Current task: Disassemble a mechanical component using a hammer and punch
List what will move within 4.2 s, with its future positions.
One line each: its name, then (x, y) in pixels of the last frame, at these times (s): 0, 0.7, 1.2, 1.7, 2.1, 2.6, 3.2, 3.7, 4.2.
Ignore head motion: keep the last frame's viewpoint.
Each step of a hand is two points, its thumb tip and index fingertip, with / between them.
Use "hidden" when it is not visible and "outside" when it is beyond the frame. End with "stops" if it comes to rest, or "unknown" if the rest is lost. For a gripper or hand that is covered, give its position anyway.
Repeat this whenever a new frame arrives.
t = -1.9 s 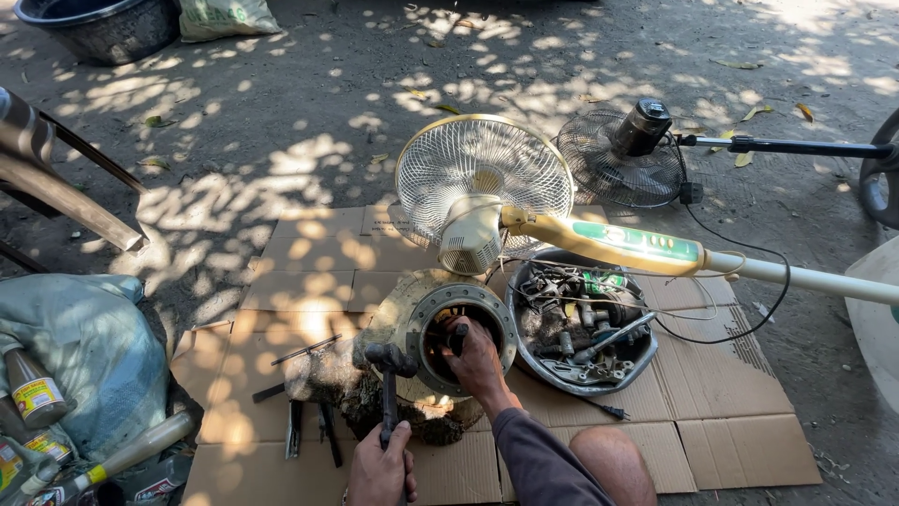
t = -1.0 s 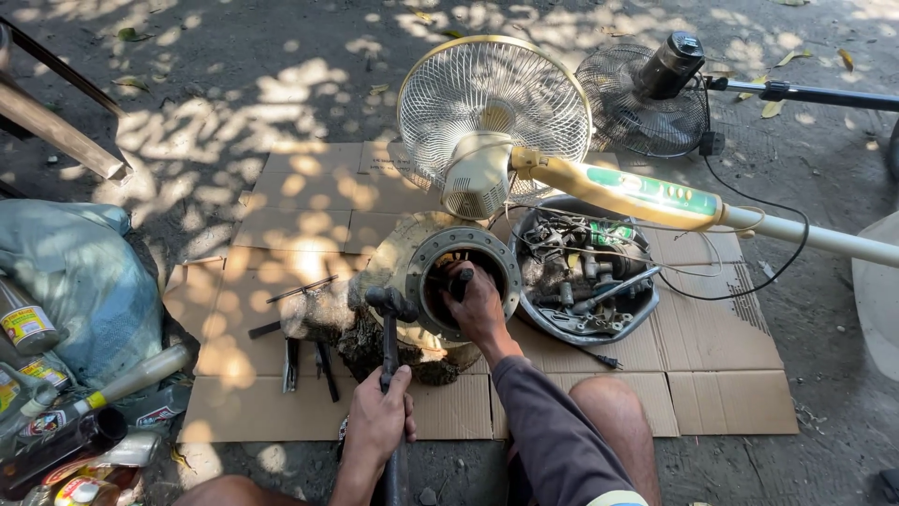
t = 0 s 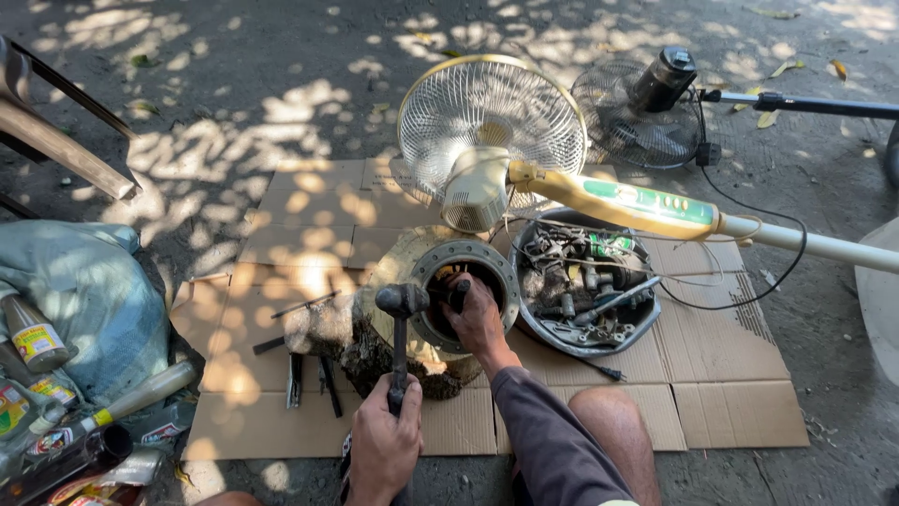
ball-peen hammer: (399, 351) (438, 320) (277, 434) (422, 322) (417, 323) (427, 314) (375, 348) stops
long dark metal punch rod: (459, 291) (474, 290) (485, 290) (483, 291) hidden hidden hidden (411, 310) (411, 310)
left hand: (419, 388)/(423, 391) (434, 362)/(431, 355) (346, 425)/(350, 392) (423, 362)/(420, 364) (425, 367)/(426, 384) (427, 349)/(429, 360) (388, 371)/(392, 390) (387, 364)/(395, 372) (390, 363)/(395, 357)
right hand: (446, 308)/(452, 290) (449, 314)/(444, 277) (444, 308)/(447, 287) (440, 305)/(441, 270) (439, 301)/(438, 276) (442, 301)/(444, 269) (487, 256)/(491, 226) (464, 283)/(472, 258) (454, 269)/(469, 270)

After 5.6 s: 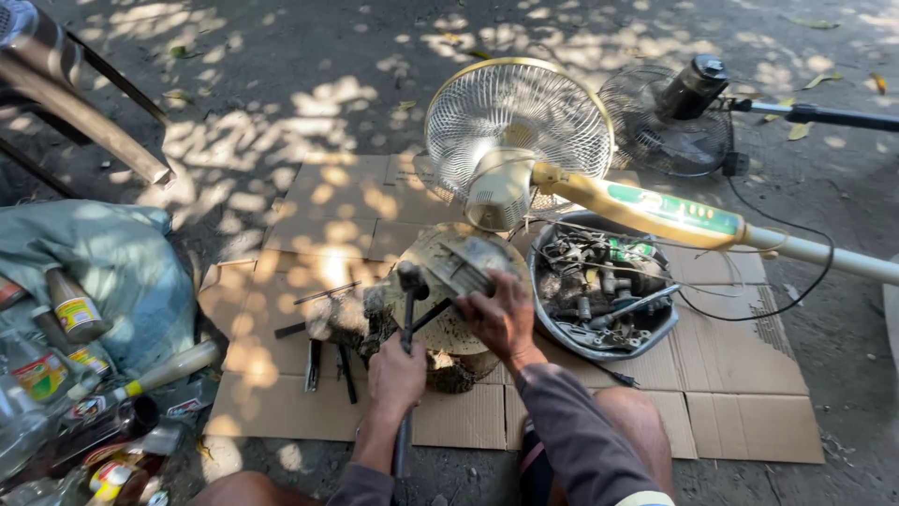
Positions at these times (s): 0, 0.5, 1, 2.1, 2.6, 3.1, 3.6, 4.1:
ball-peen hammer: (407, 326) (427, 311) (436, 298) (442, 307) (445, 322) (441, 306) (395, 307) (377, 291)
round metal wheel hub: (475, 273) (492, 280) (496, 289) (504, 276) (494, 279) stops
left hand: (419, 350)/(421, 361) (434, 341)/(431, 341) (444, 330)/(437, 315) (439, 348)/(437, 344) (445, 358)/(443, 360) (449, 340)/(445, 332) (436, 319)/(422, 307) (383, 303)/(390, 318)
right hand: (465, 289)/(483, 300) (477, 286)/(507, 254) (504, 282)/(512, 255) (529, 271)/(532, 264) (508, 271)/(512, 267) (502, 274)/(508, 269) (501, 269)/(505, 265) (505, 260)/(509, 254)

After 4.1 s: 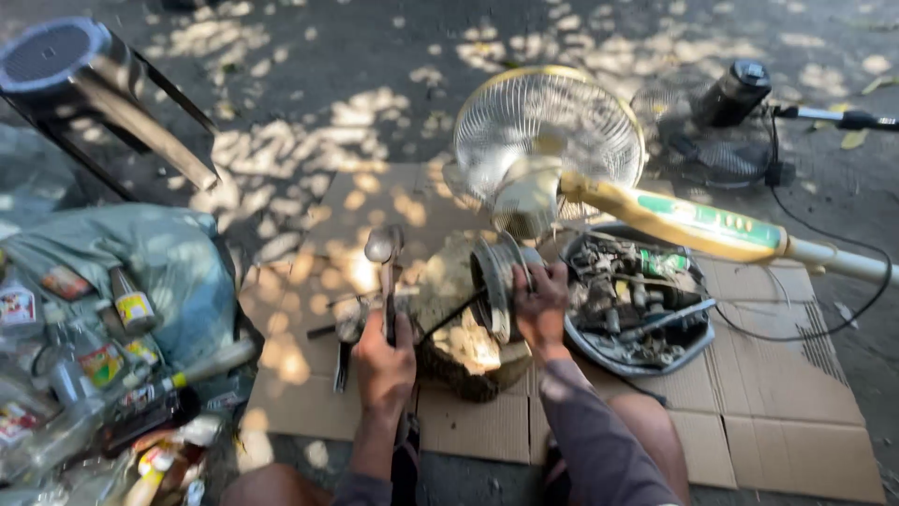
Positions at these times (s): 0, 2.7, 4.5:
ball-peen hammer: (388, 292) (463, 327) (362, 296)
right hand: (515, 261)/(519, 255) (535, 285)/(549, 252) (511, 329)/(495, 310)

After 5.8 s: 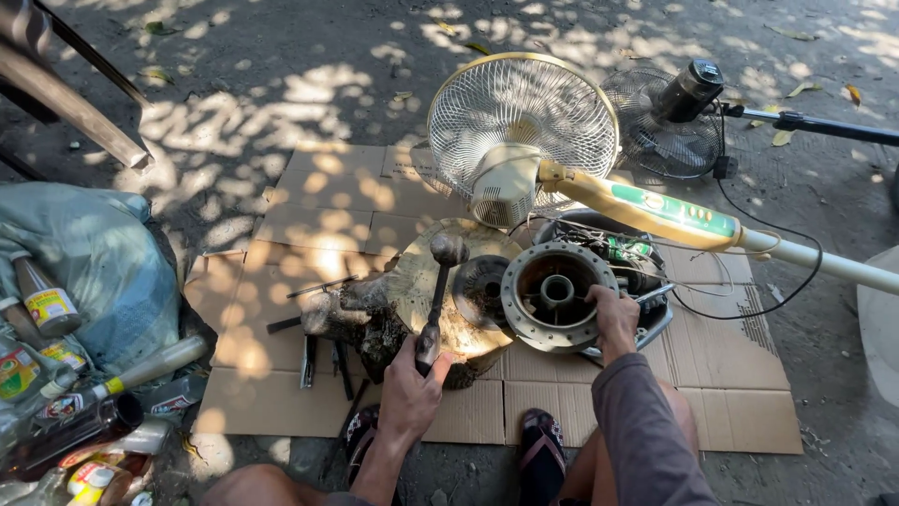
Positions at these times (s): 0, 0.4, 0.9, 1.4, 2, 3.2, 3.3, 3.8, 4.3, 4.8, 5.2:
ball-peen hammer: (437, 302) (461, 313) (475, 321) (470, 330) (369, 364) (299, 368) (354, 353) (446, 314) (428, 287) (453, 338) (441, 320)
round metal wheel hub: (558, 295) (541, 305) (536, 307) (531, 309) (530, 311) (533, 309) (534, 305) (524, 317) (529, 310) (524, 307) (531, 310)
left hand: (445, 357)/(440, 356) (463, 360)/(459, 364) (471, 369)/(463, 366) (469, 374)/(466, 376) (457, 337)/(418, 294) (418, 371)/(438, 348) (422, 326)/(400, 341) (449, 351)/(445, 360) (455, 332)/(444, 327) (455, 388)/(447, 394) (447, 362)/(439, 371)
right hand: (589, 297)/(595, 295) (576, 299)/(580, 297) (565, 314)/(579, 297) (567, 283)/(576, 294) (569, 290)/(569, 308) (569, 284)/(568, 306) (569, 283)/(568, 304) (564, 287)/(565, 302) (566, 285)/(563, 307) (564, 298)/(563, 314) (568, 290)/(567, 308)

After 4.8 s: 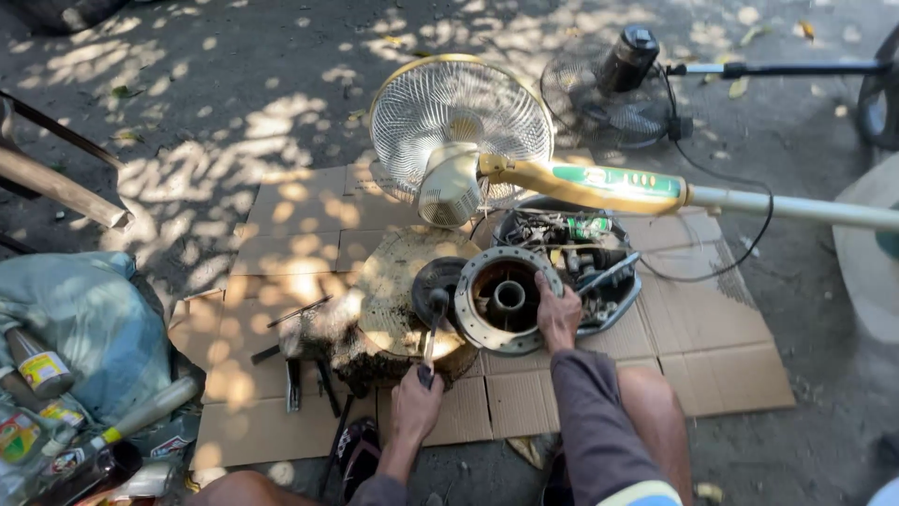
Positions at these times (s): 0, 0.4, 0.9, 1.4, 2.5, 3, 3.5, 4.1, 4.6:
ball-peen hammer: (431, 342) (419, 325) (421, 326) (402, 340) (402, 340) (402, 340) (402, 335) (407, 328) (430, 334)
round metal wheel hub: (507, 299) (515, 301) (513, 303) (518, 309) (528, 315) (530, 307) (521, 311) (511, 303) (507, 308)
left hand: (445, 389)/(440, 396) (436, 365)/(431, 375) (434, 360)/(423, 361) (452, 307)/(451, 292) (328, 336)/(327, 336) (321, 316)/(325, 312) (406, 327)/(387, 335) (425, 333)/(424, 336) (441, 353)/(447, 349)
right hand: (543, 285)/(547, 301) (545, 277)/(551, 294) (544, 276)/(550, 295) (542, 277)/(556, 289) (548, 280)/(571, 286) (552, 276)/(565, 287) (545, 280)/(561, 285) (540, 273)/(549, 282) (529, 277)/(540, 285)

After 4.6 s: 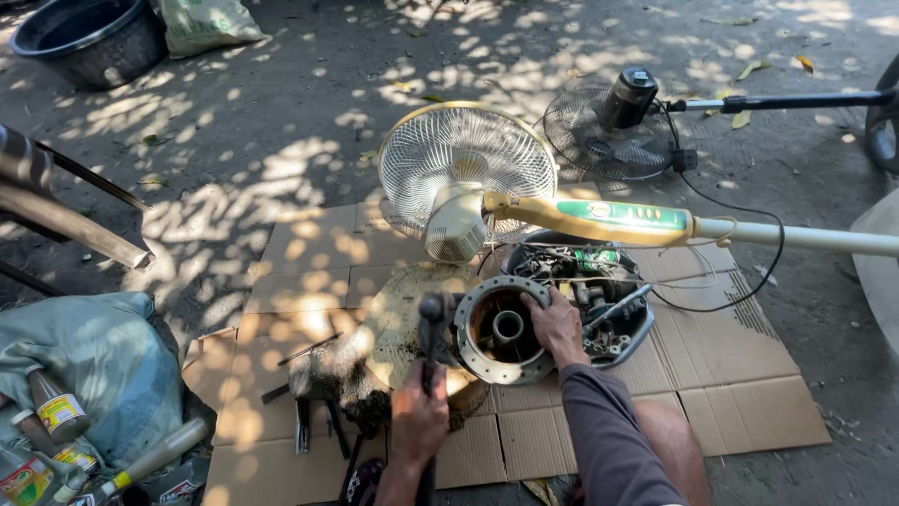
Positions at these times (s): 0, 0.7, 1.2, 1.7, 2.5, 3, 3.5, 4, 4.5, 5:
ball-peen hammer: (428, 354) (424, 379) (423, 371) (418, 355) (430, 366) (284, 380) (420, 382) (423, 382) (399, 372) (415, 378)
round metal wheel hub: (506, 329) (510, 336) (510, 326) (512, 327) (508, 330) (510, 331) (515, 328) (472, 348) (497, 327) (498, 324)
left hand: (440, 375)/(446, 371) (440, 386)/(447, 389) (437, 377)/(442, 386) (437, 364)/(446, 364) (445, 375)/(450, 376) (334, 362)/(348, 355) (433, 389)/(437, 388) (434, 395)/(441, 401) (418, 379)/(425, 381) (429, 384)/(434, 385)
right hand: (526, 298)/(537, 306) (535, 298)/(550, 300) (544, 330)/(552, 308) (544, 333)/(546, 320) (545, 333)/(545, 319) (546, 337)/(547, 323) (548, 333)/(550, 319) (507, 349)/(509, 328) (531, 329)/(536, 315) (521, 324)/(539, 300)

